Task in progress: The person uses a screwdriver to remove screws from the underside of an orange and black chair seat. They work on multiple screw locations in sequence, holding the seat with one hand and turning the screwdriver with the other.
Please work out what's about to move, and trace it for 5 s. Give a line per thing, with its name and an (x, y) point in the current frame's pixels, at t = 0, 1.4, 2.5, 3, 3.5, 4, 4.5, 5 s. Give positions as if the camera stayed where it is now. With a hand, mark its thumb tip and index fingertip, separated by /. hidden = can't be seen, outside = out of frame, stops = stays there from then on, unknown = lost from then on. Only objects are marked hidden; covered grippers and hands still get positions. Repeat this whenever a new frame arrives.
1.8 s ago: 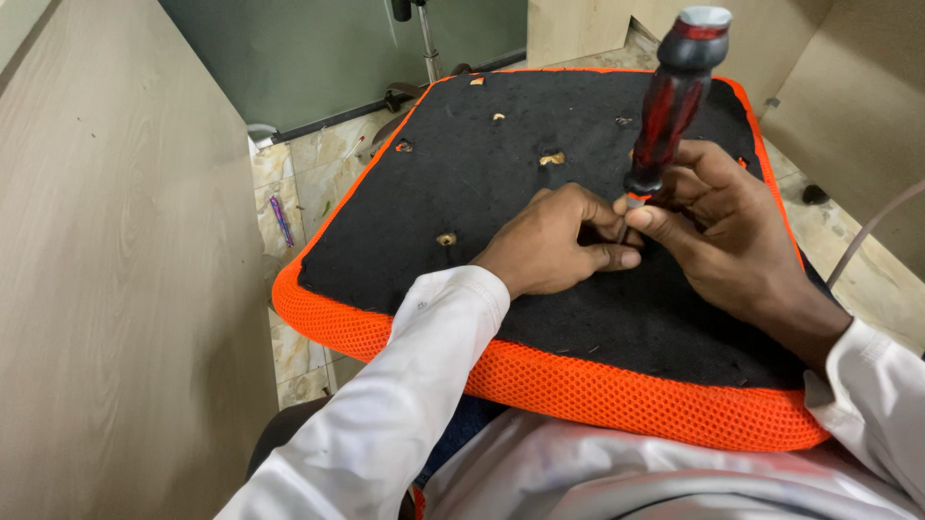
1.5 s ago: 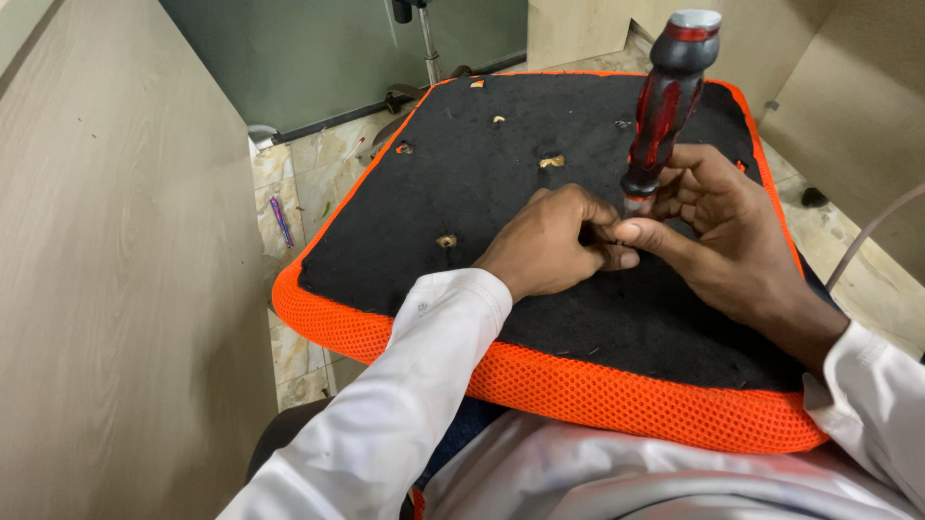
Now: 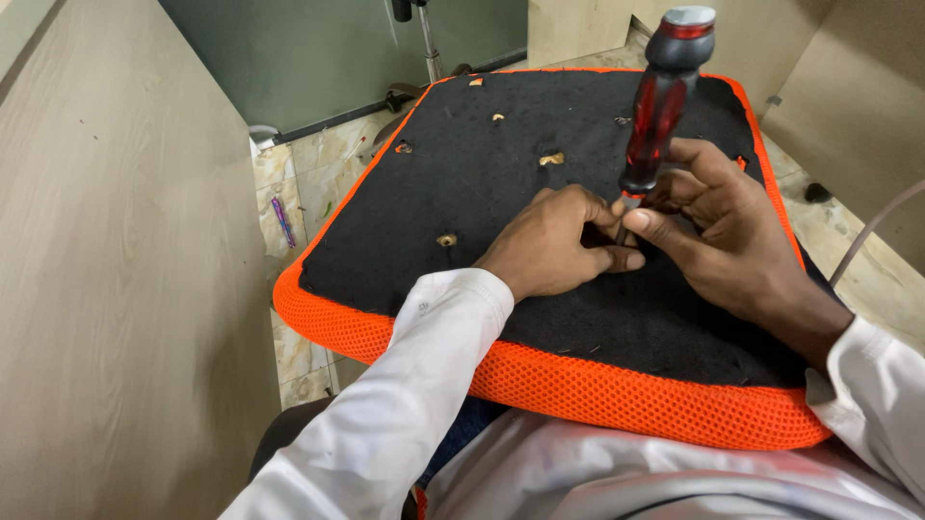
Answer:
red and black screwdriver: (656, 118) (664, 118) (654, 117) (666, 114) (664, 112) (660, 114) (685, 118) (696, 117)
right hand: (636, 220)/(641, 152) (629, 220)/(633, 157) (623, 226)/(624, 187) (626, 228)/(627, 184) (638, 214)/(634, 162) (638, 216)/(637, 156) (639, 209)/(636, 158) (640, 204)/(645, 149)

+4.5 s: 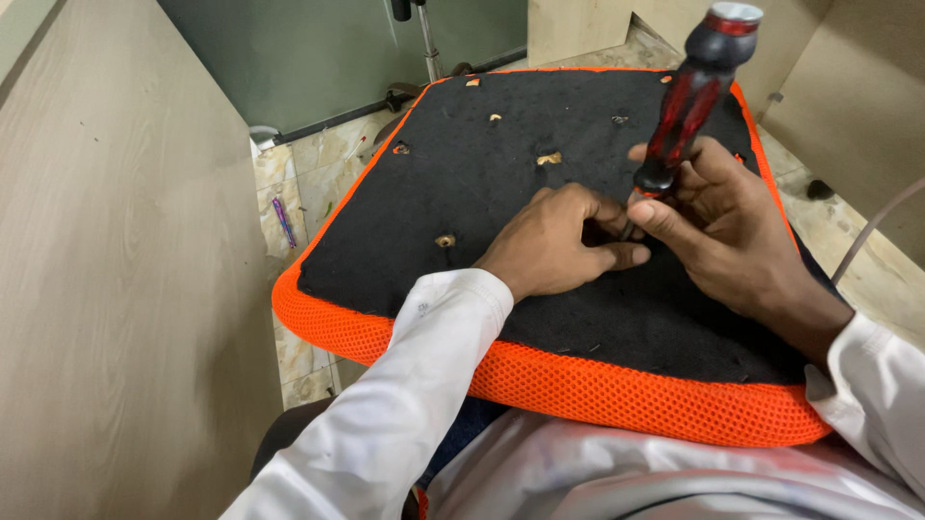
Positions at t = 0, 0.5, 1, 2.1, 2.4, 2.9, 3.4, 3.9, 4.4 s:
red and black screwdriver: (684, 118) (694, 117) (673, 117) (661, 115) (660, 115) (678, 121) (631, 129) (634, 116) (653, 122)
left hand: (646, 258)/(633, 238) (639, 259)/(625, 246) (633, 266)/(608, 258) (631, 268)/(608, 258) (628, 267)/(608, 257) (630, 265)/(602, 258) (632, 272)/(580, 254) (636, 265)/(587, 247) (636, 261)/(602, 250)
right hand: (638, 209)/(635, 159) (639, 204)/(644, 149) (641, 208)/(642, 164) (637, 203)/(631, 166) (637, 200)/(634, 163) (631, 202)/(641, 165) (614, 180)/(610, 156) (595, 164)/(615, 146) (607, 191)/(637, 128)

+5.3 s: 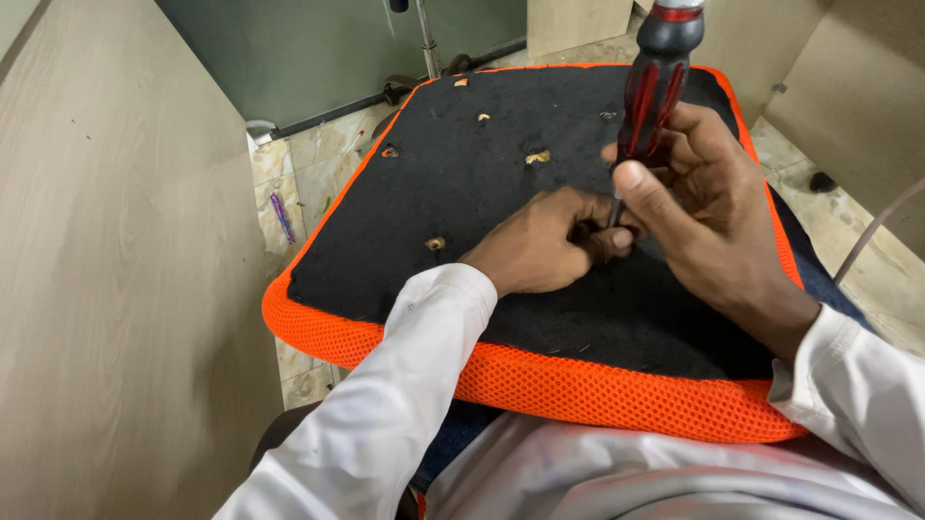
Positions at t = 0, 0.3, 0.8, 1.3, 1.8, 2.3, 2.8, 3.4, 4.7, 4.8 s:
red and black screwdriver: (646, 111) (646, 110) (627, 114) (631, 114) (621, 115) (626, 118) (642, 117) (631, 116) (634, 117) (627, 115)
left hand: (627, 242)/(619, 244) (638, 246)/(613, 243) (635, 242)/(626, 239) (634, 253)/(575, 256) (619, 247)/(614, 240) (633, 254)/(627, 235) (631, 258)/(576, 256) (627, 254)/(583, 249) (629, 256)/(580, 258) (625, 259)/(587, 257)
right hand: (628, 173)/(634, 117) (632, 177)/(646, 114) (629, 173)/(631, 114) (628, 177)/(635, 111) (626, 183)/(621, 123) (622, 186)/(627, 113) (613, 195)/(631, 127) (614, 190)/(618, 126) (618, 188)/(625, 129) (627, 180)/(631, 121)

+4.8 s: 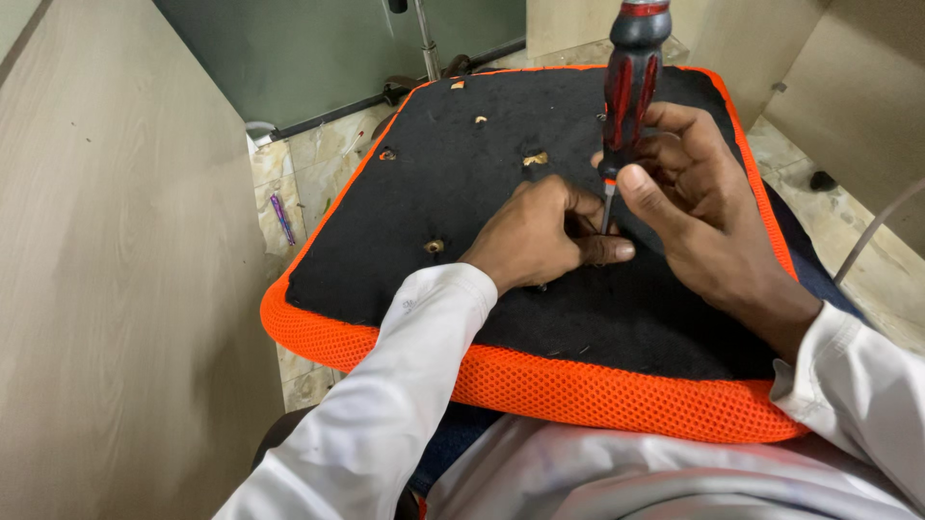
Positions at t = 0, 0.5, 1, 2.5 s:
red and black screwdriver: (624, 113) (621, 111) (641, 112) (660, 121)
left hand: (624, 257)/(586, 256) (629, 254)/(596, 250) (614, 250)/(615, 241) (635, 257)/(578, 251)
right hand: (625, 178)/(629, 119) (631, 171)/(632, 119) (633, 171)/(627, 132) (607, 204)/(609, 138)

